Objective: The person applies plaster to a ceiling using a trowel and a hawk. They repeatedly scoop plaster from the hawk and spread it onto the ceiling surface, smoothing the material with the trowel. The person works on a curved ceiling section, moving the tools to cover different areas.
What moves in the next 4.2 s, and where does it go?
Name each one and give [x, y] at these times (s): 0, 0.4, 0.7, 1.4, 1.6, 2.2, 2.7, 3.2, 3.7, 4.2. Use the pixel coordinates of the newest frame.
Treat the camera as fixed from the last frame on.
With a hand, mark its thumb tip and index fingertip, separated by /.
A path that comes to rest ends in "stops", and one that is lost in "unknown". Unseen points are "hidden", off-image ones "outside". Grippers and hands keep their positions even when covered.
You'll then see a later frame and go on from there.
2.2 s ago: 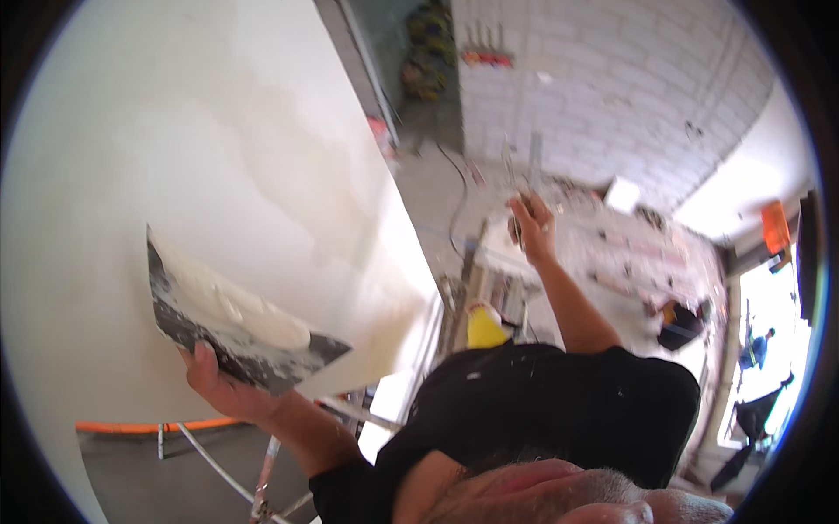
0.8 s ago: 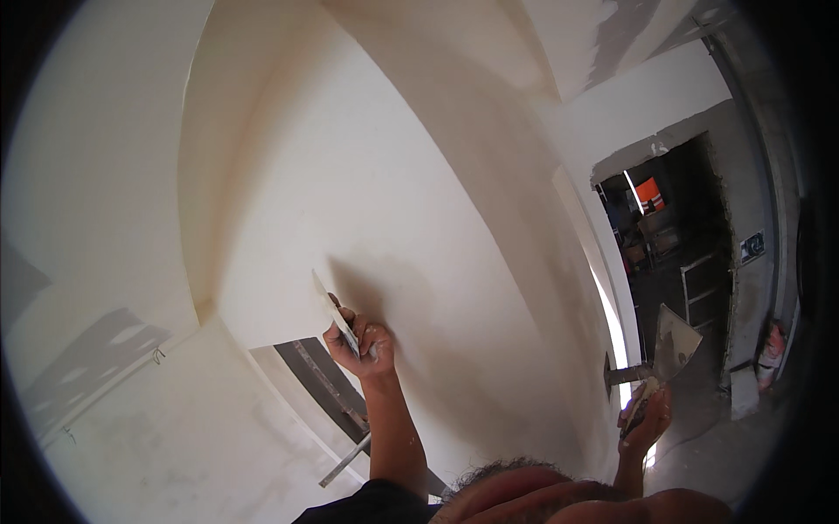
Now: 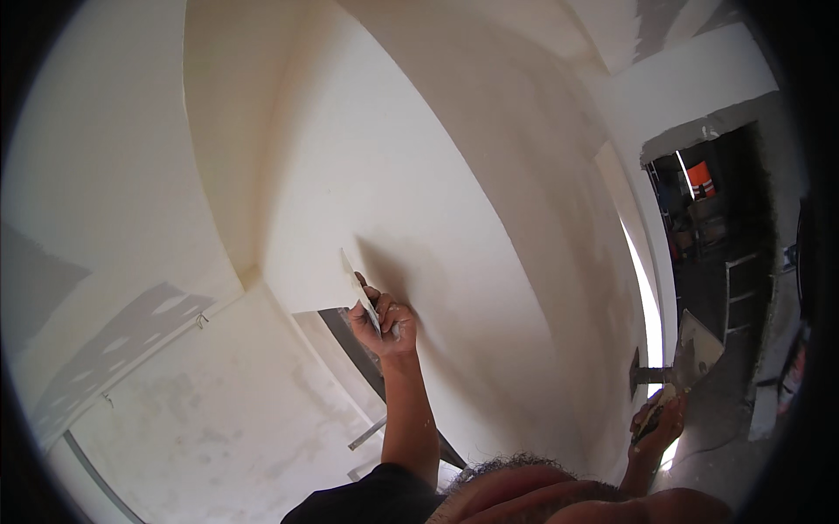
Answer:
dark rectangular plaster plate (hawk): [362, 293] [360, 292] [352, 297] [353, 288] [351, 293] [360, 296] [359, 288] [359, 299] [379, 297] [338, 274]
wide putty knife (trowel): [691, 360] [692, 358] [690, 353] [691, 351] [684, 346] [700, 324] [698, 201] [390, 308] [377, 297] [369, 155]
left hand: [355, 309]/[359, 274] [357, 307]/[359, 273] [350, 315]/[352, 280] [353, 299]/[356, 273] [353, 303]/[354, 276] [353, 304]/[356, 283] [343, 305]/[342, 287] [362, 316]/[378, 314] [376, 321]/[369, 308] [338, 301]/[341, 286]
right hand: [675, 399]/[672, 382] [676, 398]/[675, 380] [678, 395]/[672, 383] [681, 385]/[668, 378] [675, 382]/[661, 375] [677, 384]/[677, 374] [711, 281]/[734, 217] [435, 306]/[405, 301] [418, 298]/[389, 295] [436, 160]/[356, 174]

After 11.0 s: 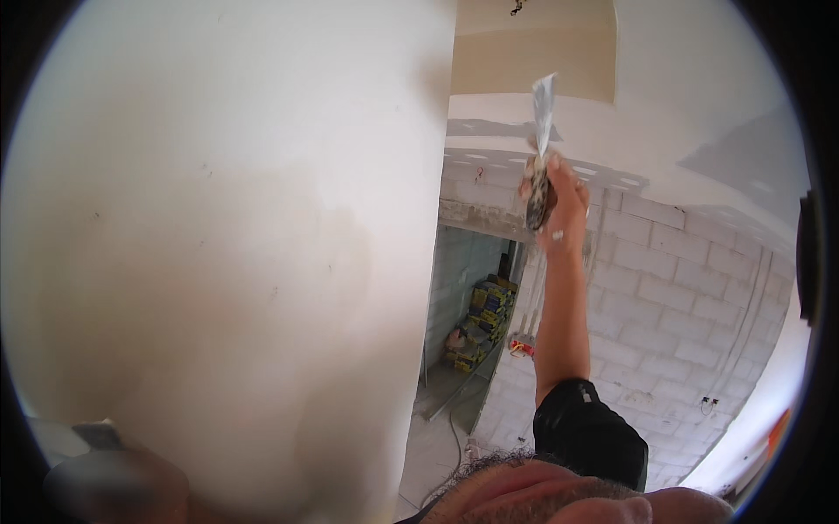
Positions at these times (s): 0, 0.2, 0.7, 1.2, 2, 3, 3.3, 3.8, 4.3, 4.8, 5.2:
dark rectangular plaster plate (hawk): [81, 439] [126, 438] [477, 380] [490, 378] [490, 370] [461, 380] [464, 382] [473, 390] stops
wide putty knife (trowel): [543, 131] [553, 218] [556, 358] [535, 342] [536, 355] [595, 241] [585, 160] outside outside outside outside
right hand: [553, 157]/[531, 150] [555, 249]/[504, 233] [563, 376]/[526, 363] [560, 361]/[554, 351] [570, 381]/[560, 365] [610, 282]/[615, 270] [600, 209]/[597, 203] [540, 2]/[541, 6] outside outside outside

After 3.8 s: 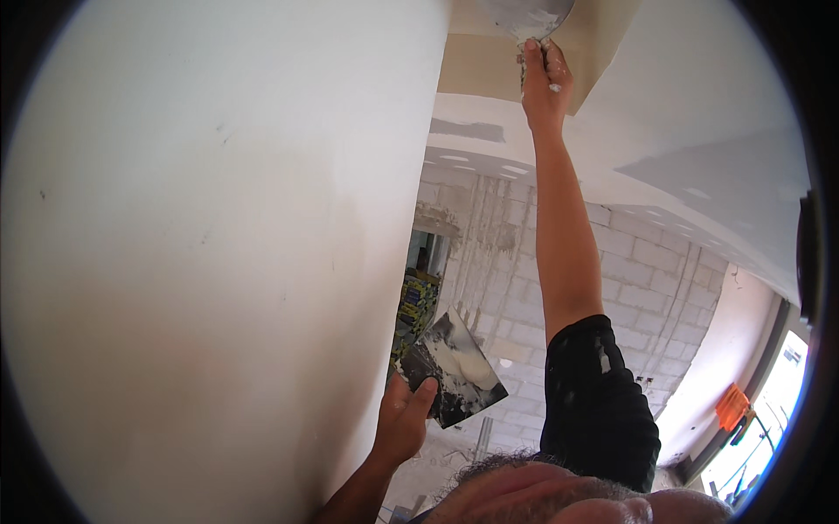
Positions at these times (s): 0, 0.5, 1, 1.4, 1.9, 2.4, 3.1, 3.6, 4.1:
wide putty knife (trowel): [531, 17] outside outside outside outside outside outside outside outside
right hand: [529, 44]/[526, 45] [544, 7]/[541, 9] outside [548, 1]/[545, 1] [546, 4]/[548, 4] outside [548, 14]/[550, 10] outside outside

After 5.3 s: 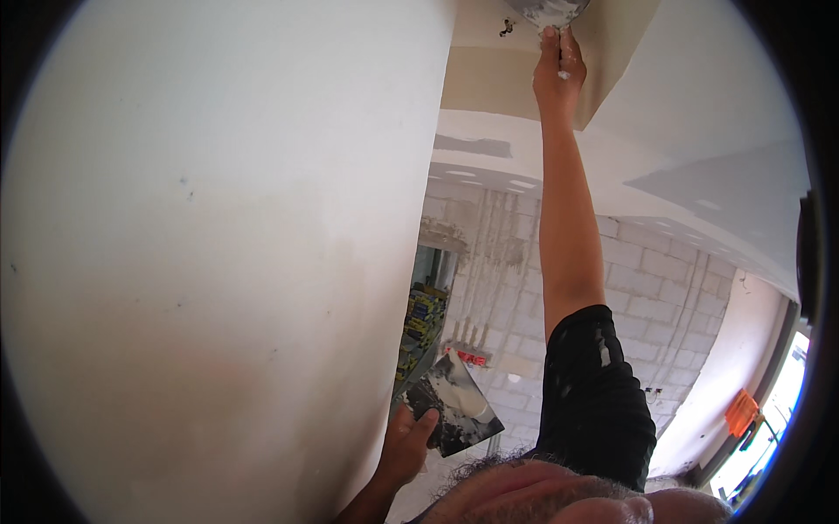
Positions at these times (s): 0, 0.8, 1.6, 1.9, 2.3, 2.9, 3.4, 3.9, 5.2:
wide putty knife (trowel): [551, 12] [559, 3] [561, 14] [551, 23] [554, 5] [558, 4] [559, 9] [553, 18] [497, 385]
right hand: [550, 32]/[554, 23] [559, 8]/[560, 4] [555, 29]/[561, 28] [551, 51]/[557, 50] [549, 18]/[558, 17] [557, 9]/[564, 4] [553, 19]/[555, 19] [551, 37]/[549, 44] [522, 397]/[503, 414]

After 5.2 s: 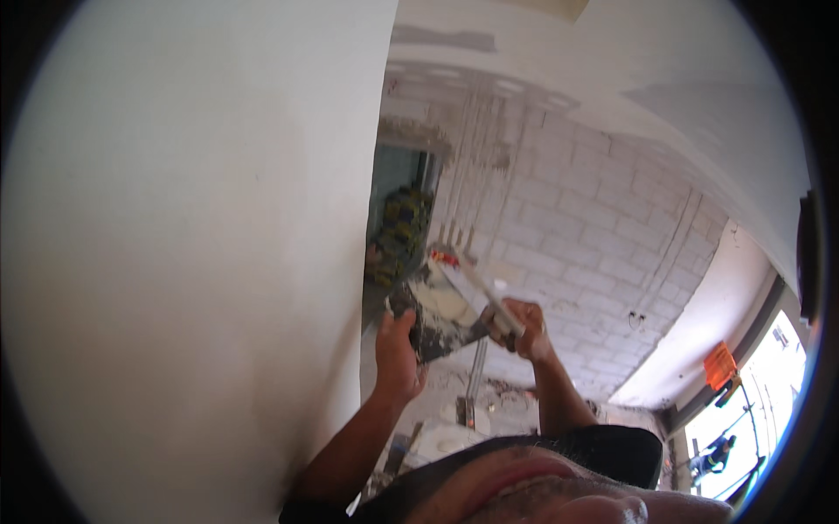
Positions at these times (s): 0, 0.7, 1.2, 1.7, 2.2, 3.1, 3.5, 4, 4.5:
dark rectangular plaster plate (hawk): [438, 312] [438, 309] [415, 324] [404, 323] [403, 319] [383, 309] [402, 299] [411, 295] [413, 312]
wide putty knife (trowel): [477, 288] [475, 280] [512, 252] [485, 235] [518, 169] [424, 337] [447, 320] [530, 37] outside
left hand: [410, 312]/[415, 300] [406, 305]/[410, 292] [403, 334]/[400, 323] [404, 343]/[389, 326] [408, 343]/[397, 329] [404, 329]/[385, 307] [398, 319]/[392, 289] [406, 314]/[401, 298] [406, 331]/[412, 332]
right hand: [502, 303]/[484, 320] [493, 291]/[484, 306] [509, 288]/[512, 271] [505, 261]/[507, 250] [524, 215]/[520, 198] [459, 353]/[455, 348] [476, 333]/[477, 325] [508, 79]/[515, 70] outside

